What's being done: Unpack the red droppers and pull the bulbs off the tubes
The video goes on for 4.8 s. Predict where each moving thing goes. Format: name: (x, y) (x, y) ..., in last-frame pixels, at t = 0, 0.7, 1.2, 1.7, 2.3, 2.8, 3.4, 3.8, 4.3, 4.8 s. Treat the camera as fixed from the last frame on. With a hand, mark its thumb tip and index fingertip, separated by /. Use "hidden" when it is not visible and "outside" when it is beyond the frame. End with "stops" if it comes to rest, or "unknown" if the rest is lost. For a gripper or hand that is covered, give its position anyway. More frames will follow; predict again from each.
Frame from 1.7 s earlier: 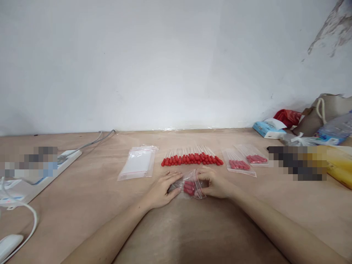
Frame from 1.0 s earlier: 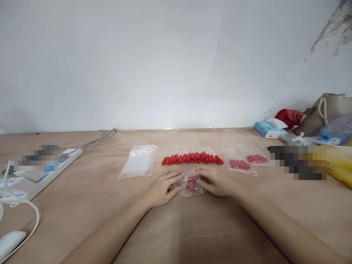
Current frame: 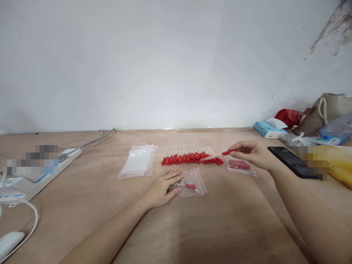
clear zip bag: (187, 183) (187, 184) (187, 186) (185, 186) (181, 190) (176, 192) (174, 200) (139, 158) (139, 161) (139, 161)
clear zip bag: (239, 163) (239, 163) (239, 163) (239, 163) (239, 163) (239, 163) (236, 159) (236, 159) (214, 186) (193, 187)
small bunch of red-bulb droppers: (219, 155) (212, 156) (211, 155) (211, 155) hidden hidden hidden hidden hidden hidden
red-bulb dropper: (185, 186) (185, 186) (185, 186) (187, 187) (211, 145) (184, 153) hidden hidden hidden hidden
left hand: (181, 189)/(185, 175) (181, 189)/(185, 176) (181, 193)/(185, 177) (181, 193)/(186, 177) (178, 189)/(177, 185) (188, 200)/(196, 187) (176, 188)/(171, 186) (135, 152)/(129, 150) (164, 168)/(160, 172) (186, 184)/(183, 183)
right hand: (230, 155)/(227, 152) (212, 159)/(210, 156) (209, 168)/(213, 171) (192, 191)/(194, 191) (215, 147)/(218, 146) (182, 154)/(185, 155) (230, 168)/(230, 162) (240, 169)/(240, 170) (210, 186)/(218, 195) (191, 182)/(187, 183)

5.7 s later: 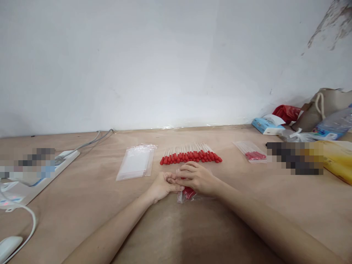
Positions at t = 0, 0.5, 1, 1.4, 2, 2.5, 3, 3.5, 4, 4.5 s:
clear zip bag: (191, 191) (196, 200) (189, 182) (187, 180) stops
pair of red-bulb droppers: hidden hidden (185, 185) (186, 185) (185, 182) (182, 183) (173, 174) (134, 142) (159, 157) (161, 156)
left hand: (186, 189)/(183, 183) (183, 182)/(179, 184) (174, 175)/(174, 177) (173, 180)/(176, 182) (176, 184)/(177, 184) (176, 186)/(177, 187) (172, 175)/(173, 174) (131, 147)/(128, 144) (158, 162)/(160, 160) (171, 178)/(173, 175)
right hand: (182, 184)/(173, 183) (182, 183)/(177, 185) (193, 179)/(192, 178) (197, 184)/(197, 181) (197, 182)/(198, 180) stops

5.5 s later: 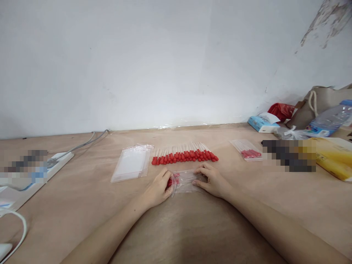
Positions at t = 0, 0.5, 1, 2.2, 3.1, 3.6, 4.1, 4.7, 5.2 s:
pair of red-bulb droppers: (175, 183) (172, 184) (172, 184) (159, 156) (156, 156) (156, 156) hidden hidden hidden
red-bulb dropper: (180, 175) (180, 175) (180, 175) (180, 175) (177, 176) (162, 169) (158, 148) (154, 156) (154, 156)
left hand: (172, 184)/(173, 184) (170, 186)/(171, 185) (170, 184)/(173, 185) (154, 159)/(161, 157) (169, 180)/(170, 176) (153, 169)/(152, 169) (155, 156)/(156, 154) (164, 169)/(163, 169) (162, 175)/(160, 174)
right hand: (195, 182)/(194, 176) (194, 184)/(194, 177) (194, 183)/(193, 177) (195, 184)/(194, 177) (194, 184)/(190, 173) (195, 188)/(189, 171) (196, 199)/(189, 171) (196, 197)/(189, 171) (191, 194)/(185, 176)

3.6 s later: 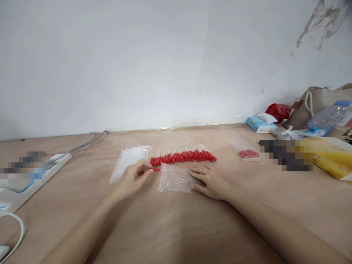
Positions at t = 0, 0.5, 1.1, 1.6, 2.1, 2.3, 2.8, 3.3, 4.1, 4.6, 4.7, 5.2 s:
clear zip bag: (178, 180) (178, 181) (179, 182) (177, 183) (179, 193) (172, 195) (131, 164) (131, 164) (124, 168) stops
clear zip bag: (245, 150) (245, 150) (245, 150) (245, 150) (245, 150) (245, 150) (244, 151) (252, 142) (180, 191) (179, 186) (178, 188) (176, 188)
red-bulb dropper: (161, 170) (156, 149) (153, 157) (153, 157) (153, 157) (153, 157) hidden hidden hidden hidden hidden hidden
left hand: (151, 170)/(151, 169) (153, 157)/(155, 155) (162, 170)/(161, 169) (161, 175)/(158, 175) (174, 191)/(176, 175) (169, 195)/(167, 180) (123, 165)/(114, 160) (132, 164)/(130, 160) (176, 200)/(184, 182) (181, 181)/(188, 172) (183, 179)/(192, 174) (185, 179)/(190, 181)
right hand: (193, 188)/(188, 172) (194, 199)/(188, 171) (194, 197)/(188, 172) (190, 194)/(184, 176) (194, 192)/(185, 176) (223, 148)/(224, 146) (245, 154)/(254, 153) (250, 136)/(252, 138) (190, 185)/(190, 172) (188, 182)/(192, 170) stops

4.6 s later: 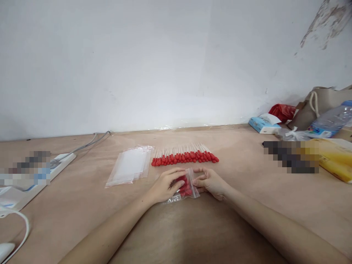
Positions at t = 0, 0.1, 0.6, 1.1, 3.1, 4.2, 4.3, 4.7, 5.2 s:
red-bulb dropper: hidden hidden hidden hidden (181, 179) (193, 175) (203, 167) (219, 148) (218, 155)
left hand: (183, 182)/(190, 173) (185, 180)/(194, 175) (187, 179)/(192, 182) (189, 181)/(192, 181) (176, 197)/(180, 177) (175, 196)/(179, 179) stops
right hand: (190, 182)/(194, 171) (189, 182)/(194, 172) (190, 182)/(195, 172) (190, 181)/(195, 171) (186, 189)/(186, 182) (202, 173)/(201, 171) (211, 163)/(210, 161) (223, 149)/(225, 148) (220, 153)/(219, 155)

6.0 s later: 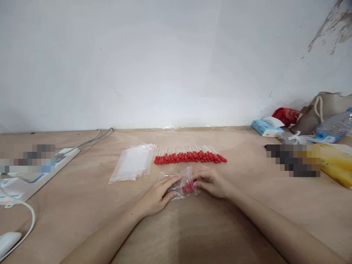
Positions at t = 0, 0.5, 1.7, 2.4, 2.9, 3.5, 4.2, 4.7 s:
clear zip bag: (179, 183) (179, 186) (180, 188) (172, 193) (171, 194) (169, 195) (148, 173) (136, 161)
small bunch of red-bulb droppers: (185, 188) (185, 189) (225, 157) (217, 155) stops
left hand: (176, 192)/(182, 177) (176, 194)/(181, 176) (175, 200)/(182, 189) (181, 200)/(187, 182) unknown
right hand: (194, 184)/(190, 183) (193, 196)/(188, 189) (231, 153)/(227, 152) (220, 159)/(215, 154) (219, 162)/(217, 150) (188, 202)/(178, 183) (195, 190)/(187, 178) (199, 184)/(192, 175)

